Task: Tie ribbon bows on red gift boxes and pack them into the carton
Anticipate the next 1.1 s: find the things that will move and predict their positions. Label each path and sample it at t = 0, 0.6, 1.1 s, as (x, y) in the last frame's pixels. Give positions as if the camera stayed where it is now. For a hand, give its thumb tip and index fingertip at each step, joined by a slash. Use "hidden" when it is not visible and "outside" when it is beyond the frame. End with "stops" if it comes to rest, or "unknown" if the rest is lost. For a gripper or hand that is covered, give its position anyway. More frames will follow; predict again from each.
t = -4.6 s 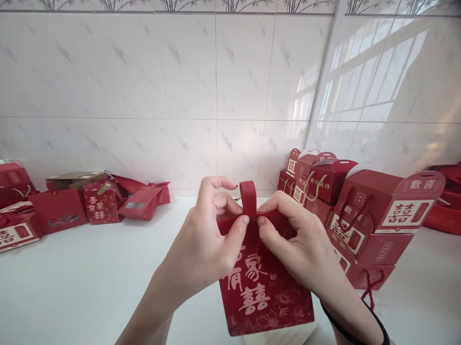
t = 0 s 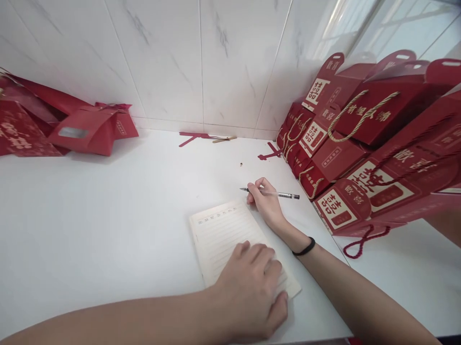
left hand: (285, 295)/(279, 267) (270, 267)/(261, 234) (270, 267)/(261, 234)
right hand: (247, 182)/(255, 189) (244, 196)/(254, 205) (247, 201)/(256, 207)

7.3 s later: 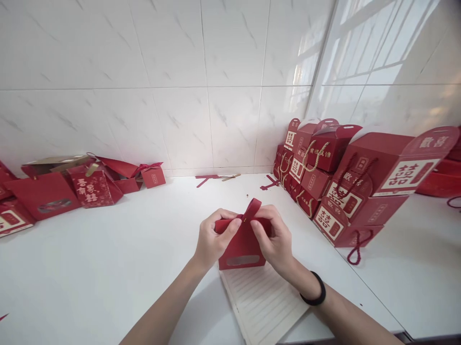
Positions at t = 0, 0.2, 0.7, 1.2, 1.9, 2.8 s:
left hand: (239, 219)/(240, 223) (236, 217)/(236, 216) (240, 216)/(239, 216) (240, 220)/(251, 215) (239, 221)/(248, 219) (239, 222)/(249, 215)
right hand: (256, 219)/(252, 218) (253, 221)/(253, 220) (248, 220)/(256, 217) (247, 223)/(253, 221) (250, 224)/(247, 219) (252, 220)/(250, 225)

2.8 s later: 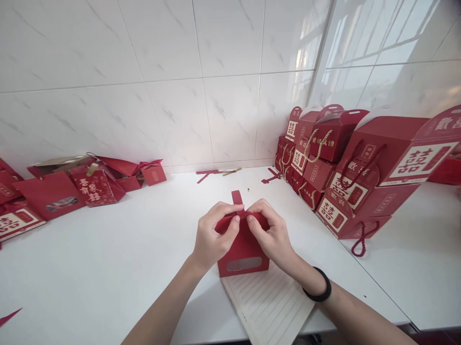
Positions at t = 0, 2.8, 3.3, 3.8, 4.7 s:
clear pen with black ends: hidden hidden hidden (265, 212) (253, 222)

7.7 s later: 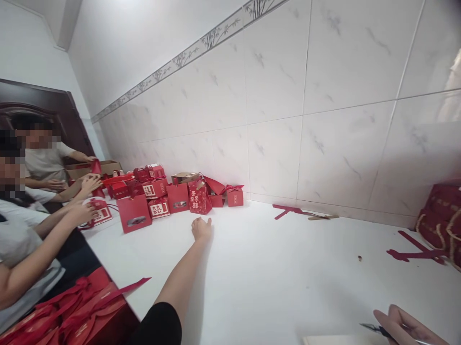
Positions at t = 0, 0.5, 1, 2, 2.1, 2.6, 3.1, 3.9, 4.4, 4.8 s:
red floral gift box with gold strap: (199, 197) (199, 196) (196, 201) (388, 330) (382, 327) (368, 285) (378, 313) outside outside outside
clear pen with black ends: hidden hidden (425, 339) outside outside outside outside outside outside outside
lined notepad: (342, 340) (342, 340) (342, 340) (342, 340) (342, 340) (342, 340) outside outside stops
left hand: (208, 219)/(202, 218) (208, 208)/(197, 210) (209, 209)/(208, 210) (349, 294)/(346, 284) (346, 290)/(337, 287) outside/(415, 326) outside (378, 309)/(361, 283) (373, 311)/(356, 301) (375, 328)/(412, 323)

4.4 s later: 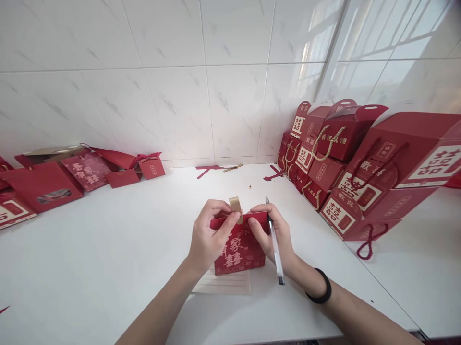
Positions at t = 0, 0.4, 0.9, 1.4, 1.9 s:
clear pen with black ends: (274, 241) (275, 242) (276, 241) (282, 244) (286, 244)
left hand: (236, 214)/(229, 213) (236, 223)/(250, 210) (236, 226)/(250, 207) (237, 222)/(248, 207) (237, 220)/(245, 208)
right hand: (250, 219)/(252, 217) (248, 219)/(259, 222) stops

